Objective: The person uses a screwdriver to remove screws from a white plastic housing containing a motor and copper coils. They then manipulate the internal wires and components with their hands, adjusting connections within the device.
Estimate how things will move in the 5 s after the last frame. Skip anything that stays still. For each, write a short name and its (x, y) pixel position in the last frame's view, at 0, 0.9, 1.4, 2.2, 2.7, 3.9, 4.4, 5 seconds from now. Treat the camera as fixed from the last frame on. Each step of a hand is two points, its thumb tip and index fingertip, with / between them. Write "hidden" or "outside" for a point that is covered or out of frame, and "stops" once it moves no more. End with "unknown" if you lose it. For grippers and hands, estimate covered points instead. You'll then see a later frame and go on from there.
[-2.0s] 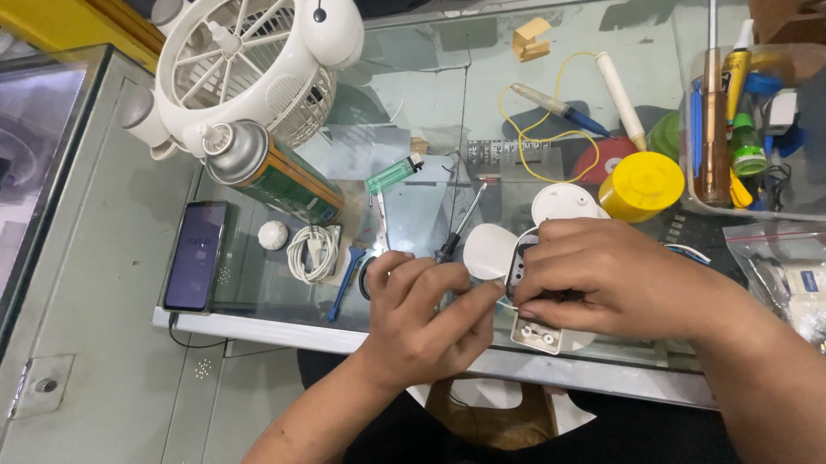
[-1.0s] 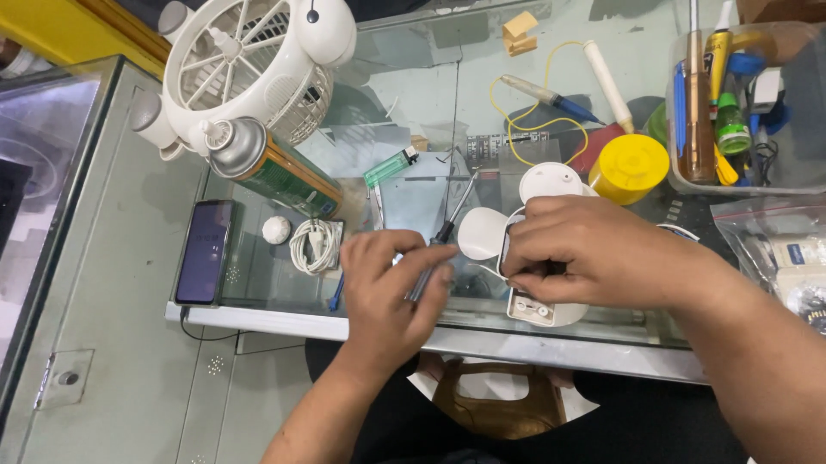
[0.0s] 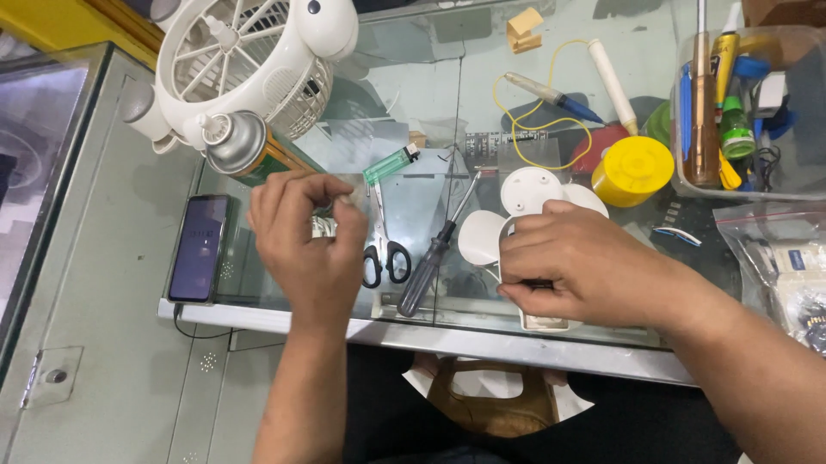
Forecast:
white fan motor housing with copper coils: (536, 273) (533, 277) (523, 276) (520, 277) (517, 275) (480, 277) (473, 276) (473, 276)
white and blue probes with yellow wire: (580, 98) (580, 98) (580, 98) (580, 98) (580, 98) (580, 98) (559, 101) (642, 3)
left hand: (341, 202)/(347, 199) (403, 240)/(409, 239) (456, 301)/(468, 299) (497, 316)/(504, 313) (493, 326)/(500, 313) (505, 327)/(444, 245) (425, 332)/(420, 273) (407, 330)/(417, 273)
right hand: (498, 292)/(535, 292) (501, 297)/(521, 297) (591, 166)/(575, 162) (558, 246)/(560, 209) (546, 238)/(533, 225) (578, 277)/(548, 256) (551, 103)/(579, 55) (656, 1)/outside

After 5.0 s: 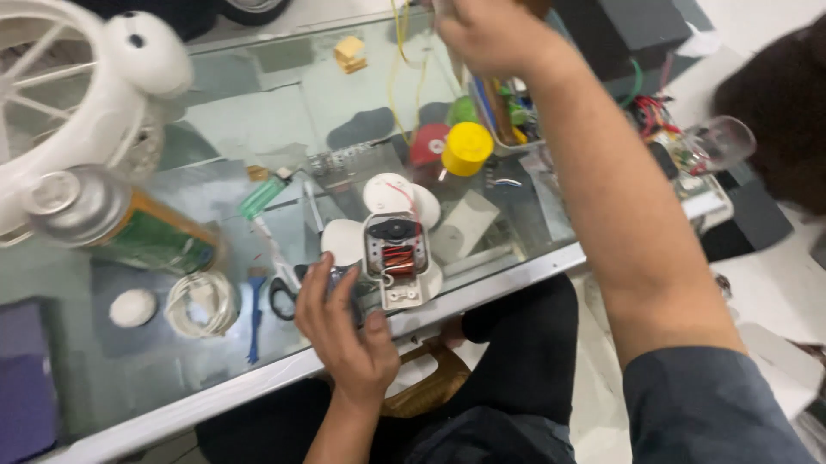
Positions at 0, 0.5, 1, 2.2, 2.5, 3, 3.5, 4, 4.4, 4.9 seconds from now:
white and blue probes with yellow wire: (432, 26) (675, 113) (592, 174) (634, 158) stops
yellow cylindrical container: (466, 150) (466, 150) (466, 150) (421, 81) (419, 61) stops
small black wire scrap: hidden hidden hidden hidden hidden hidden (341, 172) (318, 172) (318, 167) (314, 173)
left hand: (374, 316)/(354, 270) (378, 315)/(357, 275) (386, 304)/(364, 275) (392, 322)/(374, 286) (386, 321)/(368, 285) (378, 328)/(373, 289) (374, 330)/(374, 290) stops
right hand: (444, 23)/(445, 11) (697, 102)/(671, 95) (622, 172)/(594, 145) (432, 103)/(418, 59) (429, 76)/(422, 33) (379, 150)/(381, 153) (359, 177)/(357, 169) (327, 169)/(319, 165) (323, 162)/(326, 160) (329, 192)/(302, 171)

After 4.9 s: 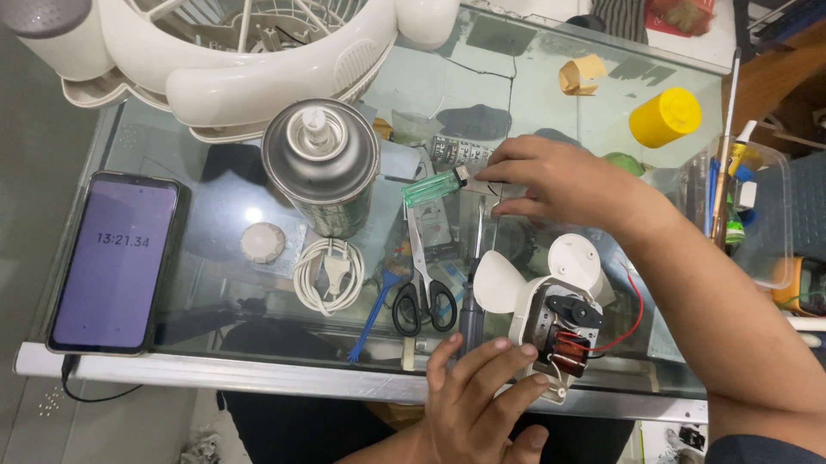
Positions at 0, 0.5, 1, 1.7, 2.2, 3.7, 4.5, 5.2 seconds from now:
small blue brush: (374, 313) (374, 313) (374, 313) (380, 308) (249, 348) (253, 290) stops
black-handled scissors: (422, 284) (422, 284) (422, 284) (422, 284) (422, 284) (407, 315) (234, 400) (209, 296)
small black wire scrap: (492, 188) (461, 126) (433, 133) stops
left hand: (542, 436)/(543, 382) (545, 429)/(544, 380) (520, 425)/(517, 405) (375, 350)/(368, 336) (242, 388)/(241, 384) (432, 380)/(414, 346) outside/(234, 409) (385, 333)/(390, 310)
right hand: (496, 215)/(478, 178) (467, 131)/(459, 128) (596, 147)/(569, 132) (529, 419)/(533, 395) (557, 417)/(567, 381) (567, 414)/(567, 383) (579, 411)/(576, 384) (582, 407)/(578, 387)

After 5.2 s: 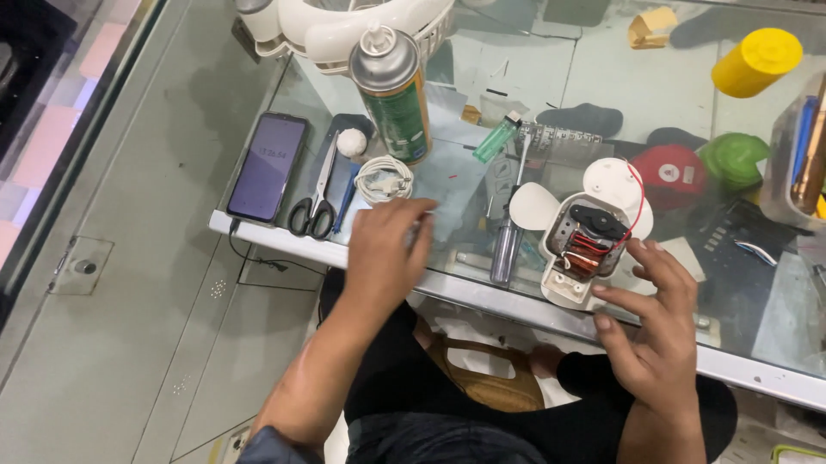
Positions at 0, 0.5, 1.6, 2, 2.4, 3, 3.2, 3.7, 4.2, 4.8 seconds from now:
left hand: (430, 224)/(436, 208) (488, 208)/(500, 198) (439, 184)/(442, 189) (476, 171)/(466, 179) (460, 174)/(465, 167) (469, 74)/(484, 73) (478, 81)/(487, 67) (539, 127)/(563, 110) (522, 83)/(545, 82) (536, 81)/(553, 93)
right hand: (601, 311)/(599, 292) (608, 316)/(603, 296) (614, 314)/(607, 295) (615, 317)/(605, 296) (625, 319)/(613, 299) (642, 321)/(626, 303) (639, 321)/(625, 302) (642, 318)/(626, 302) (635, 314)/(622, 301) (644, 317)/(627, 303)

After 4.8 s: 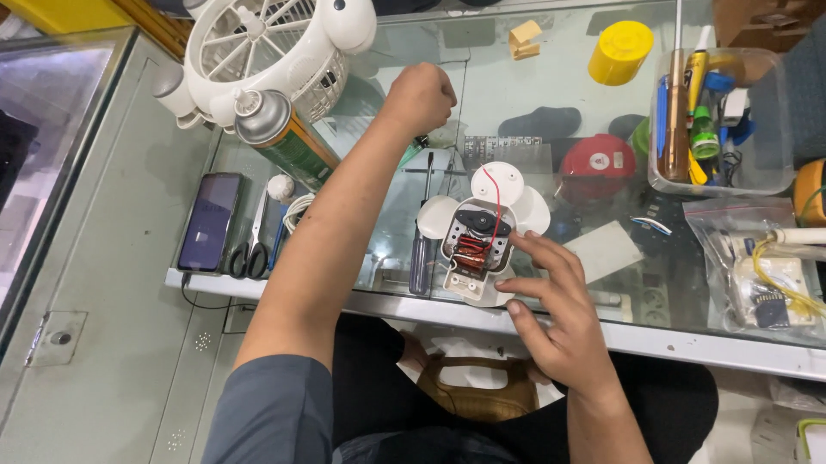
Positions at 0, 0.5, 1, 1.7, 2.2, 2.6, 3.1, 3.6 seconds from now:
white fan motor housing with copper coils: (476, 245) (476, 245) (476, 245) (476, 245) (476, 245) (487, 227) (482, 228) (492, 231)
left hand: (432, 103)/(452, 111) (434, 120)/(447, 135) (434, 106)/(443, 117) (466, 287)/(455, 282) (439, 189)/(444, 183) (456, 192)/(469, 181) (464, 189)/(483, 179) (474, 203)/(470, 186)
right hand: (512, 300)/(498, 290) (513, 300)/(499, 287) (523, 294)/(510, 287) (501, 141)/(486, 128) (519, 162)/(516, 157) (511, 197)/(497, 182) (545, 166)/(522, 167) (530, 156)/(512, 148)

